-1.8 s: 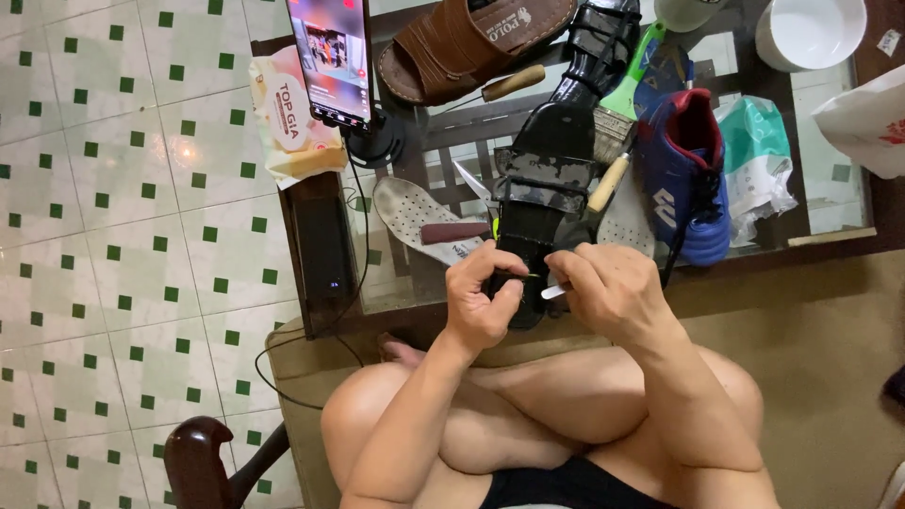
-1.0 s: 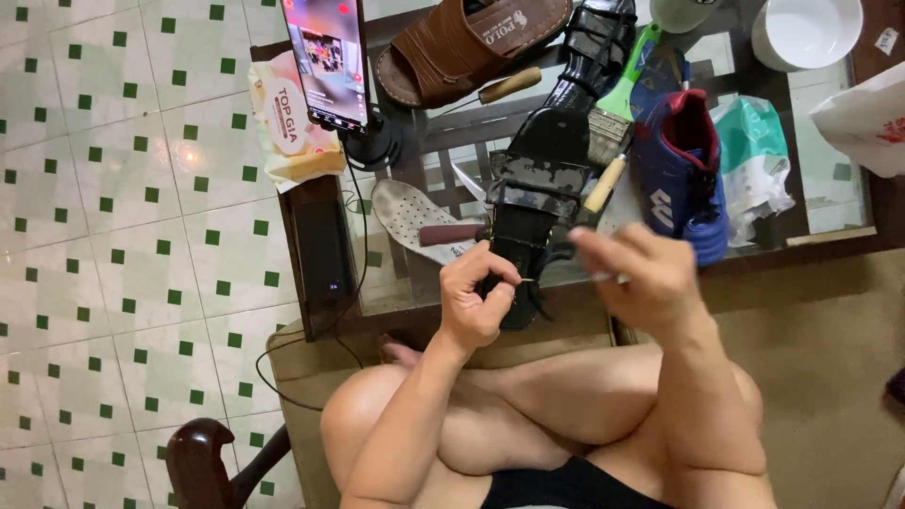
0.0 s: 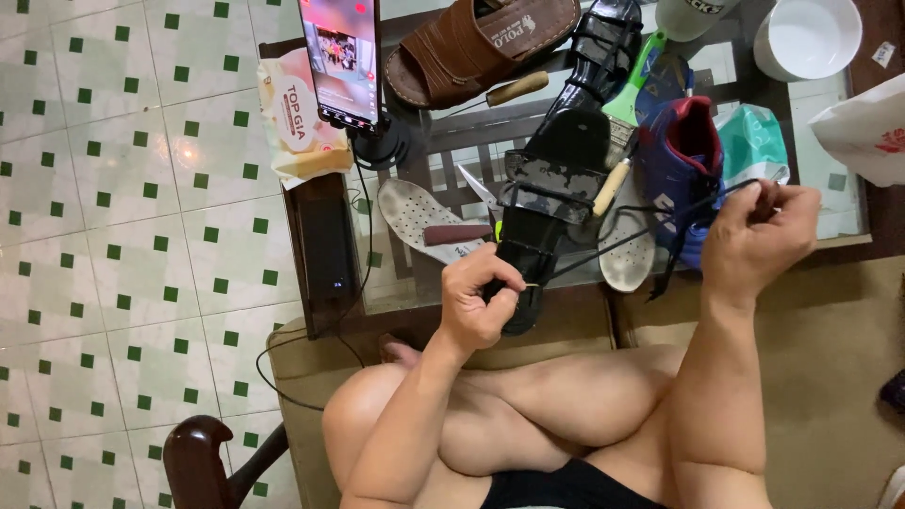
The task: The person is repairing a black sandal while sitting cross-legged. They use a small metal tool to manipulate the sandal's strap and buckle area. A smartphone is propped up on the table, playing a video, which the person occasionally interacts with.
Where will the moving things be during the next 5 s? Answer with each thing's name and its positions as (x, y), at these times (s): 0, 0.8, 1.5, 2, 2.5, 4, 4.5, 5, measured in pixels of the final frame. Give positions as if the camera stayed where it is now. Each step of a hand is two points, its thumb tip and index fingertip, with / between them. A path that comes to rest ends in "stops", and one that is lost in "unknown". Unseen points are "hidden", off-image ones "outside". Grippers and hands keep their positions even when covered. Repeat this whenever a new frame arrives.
black sandal with worn straps: (549, 215) (534, 214) (538, 208) (532, 203) (529, 207) (447, 178) (454, 173) (519, 190)
metal tweezers: (574, 300) (562, 302) (569, 279) (574, 265) (588, 255) hidden hidden hidden
left hand: (510, 293)/(518, 291) (513, 281)/(518, 290) (521, 281)/(521, 273) (524, 269)/(520, 271) (524, 277)/(517, 271) (512, 259)/(462, 249) (497, 268)/(459, 244) (543, 287)/(508, 261)
right hand: (758, 188)/(760, 197) (563, 270)/(547, 267) (552, 274)/(555, 275) (555, 276)/(547, 268) (552, 251)/(544, 256) (522, 346)/(527, 345) (644, 325)/(636, 318) (538, 287)/(525, 262)

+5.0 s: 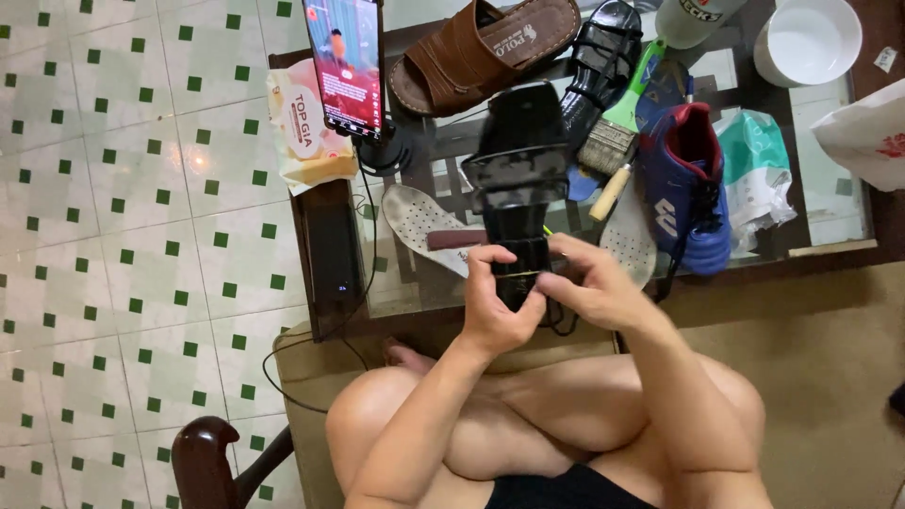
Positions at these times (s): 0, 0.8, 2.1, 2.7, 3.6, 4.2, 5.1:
black sandal with worn straps: (519, 191) (559, 183) (587, 173) (585, 172) (541, 186) (520, 178) (518, 177)
metal tweezers: hidden (611, 241) (633, 234) (632, 234) (601, 251) (610, 257) (605, 264)
left hand: (543, 286)/(509, 260) (400, 152)/(342, 125) (385, 136)/(294, 84) (397, 136)/(340, 109) (543, 252)/(543, 243) (524, 240)/(529, 218) (556, 263)/(530, 237)
right hand: (539, 286)/(526, 262) (565, 240)/(562, 234) (590, 228)/(586, 231) (589, 230)/(587, 232) (557, 250)/(552, 248) (563, 259)/(554, 248) (565, 273)/(573, 288)

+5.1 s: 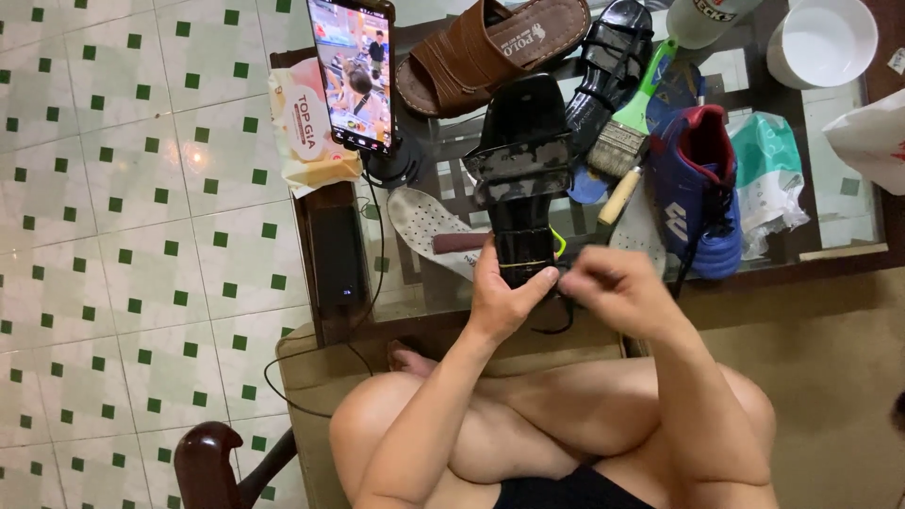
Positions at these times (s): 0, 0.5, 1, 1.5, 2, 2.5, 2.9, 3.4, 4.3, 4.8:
black sandal with worn straps: (520, 181) (554, 193) (557, 190) (573, 190) (578, 187) (574, 188) (574, 184) (571, 188) (654, 201) (654, 180)
metal tweezers: (609, 270) (606, 274) (610, 264) (619, 262) (626, 261) (622, 261) (622, 260) (619, 259) (753, 260) (726, 251)
left hand: (559, 269)/(533, 242) (567, 280)/(543, 246) (567, 287)/(514, 224) (435, 170)/(343, 147) (385, 148)/(292, 93) (399, 156)/(343, 85) (510, 254)/(489, 205) (566, 269)/(550, 212) (625, 311)/(611, 254) (645, 314)/(608, 230)
right hand: (568, 278)/(576, 294) (560, 259)/(559, 272) (569, 261)/(563, 267) (575, 252)/(574, 263) (580, 251)/(576, 260) (580, 257)/(582, 259) (579, 250)/(580, 259) (581, 255)/(581, 263) (685, 272)/(692, 283) (663, 256)/(661, 259)

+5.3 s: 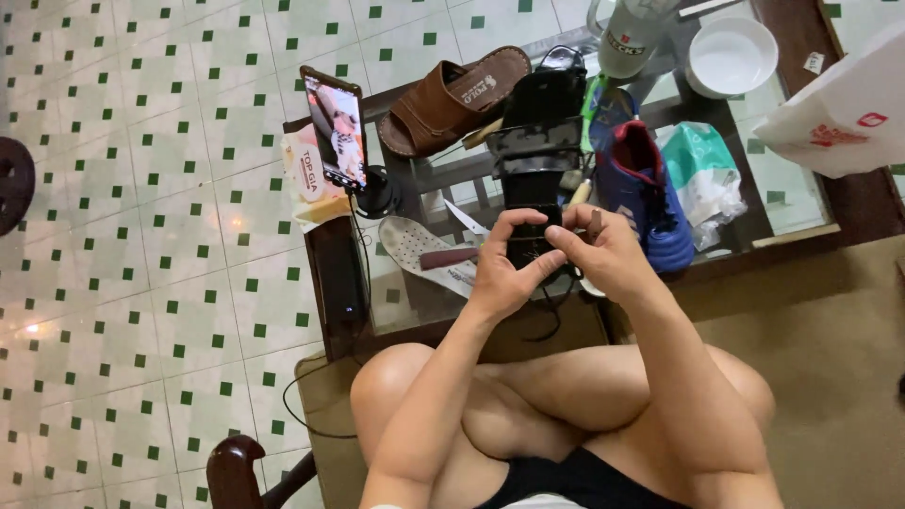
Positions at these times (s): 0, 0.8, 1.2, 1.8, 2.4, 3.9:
black sandal with worn straps: (539, 170) (529, 174) (534, 172) (537, 174) (525, 180) (485, 175)
metal tweezers: (594, 226) (579, 232) (584, 234) (575, 236) (569, 233) (632, 203)
left hand: (566, 253)/(544, 217) (520, 228)/(528, 230) (521, 232)/(522, 226) (515, 226)/(514, 232) (506, 227)/(500, 245) (501, 245)/(478, 248)
right hand: (554, 230)/(556, 235) (541, 231)/(541, 238) (541, 234)/(541, 241) (536, 237)/(539, 245) (534, 235)/(537, 245) (637, 182)/(613, 196)

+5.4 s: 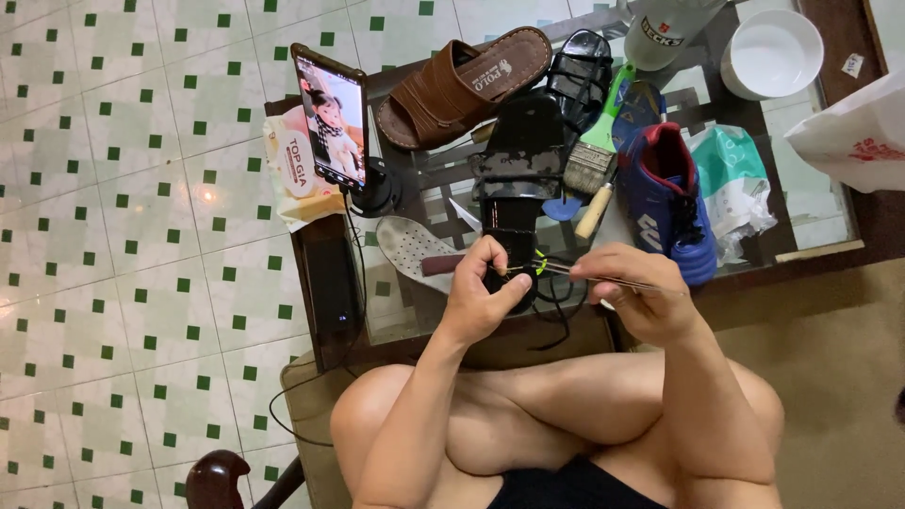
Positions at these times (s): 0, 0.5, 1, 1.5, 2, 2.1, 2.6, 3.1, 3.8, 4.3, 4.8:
metal tweezers: (608, 279) (598, 269) (598, 287) (606, 284) (602, 279) (603, 282) (602, 287) (602, 285) (609, 297) (623, 294) (611, 297)
left hand: (532, 280)/(503, 277) (530, 284)/(504, 281) (533, 281)/(513, 284) (532, 282)/(513, 285) (527, 278)/(511, 280) (527, 276)/(509, 281) (528, 276)/(512, 281) (527, 276)/(513, 283) (536, 282)/(514, 288) (518, 300)/(500, 288) (524, 282)/(508, 289)
right hand: (600, 285)/(576, 274) (605, 274)/(572, 274) (583, 292)/(569, 291) (603, 291)/(579, 288) (601, 284)/(574, 284) (598, 287)/(572, 285) (600, 291)/(573, 288) (602, 289)/(574, 284) (605, 304)/(580, 297) (618, 299)/(589, 293) (611, 303)/(585, 296)

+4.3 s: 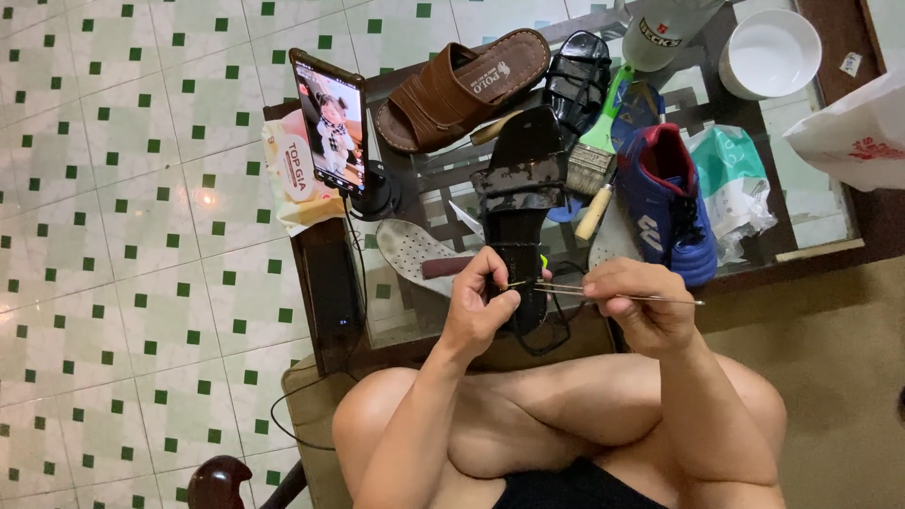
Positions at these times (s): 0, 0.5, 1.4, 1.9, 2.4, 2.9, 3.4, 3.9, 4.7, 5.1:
black sandal with worn straps: (519, 209) (517, 212) (507, 203) (504, 200) (503, 200) (504, 203) (506, 206) (495, 207) stops
metal tweezers: (619, 294) (607, 297) (611, 274) (609, 274) (601, 268) (599, 264) (597, 266) (574, 309) (555, 318) (555, 314)
left hand: (515, 301)/(498, 288) (521, 283)/(505, 290) (518, 275)/(499, 287) (513, 273)/(496, 285) (514, 276)/(496, 288) (516, 276)/(499, 289) (515, 278)/(498, 292) (506, 272)/(492, 289) (503, 276)/(489, 290) (515, 280)/(488, 284)
right hand: (615, 299)/(586, 293) (608, 304)/(582, 297) (620, 267)/(584, 271) (616, 265)/(579, 267) (613, 259)/(577, 264) (617, 251)/(578, 259) (603, 254)/(573, 264) (560, 306)/(541, 288) (542, 324)/(531, 297) (545, 319)/(529, 295)

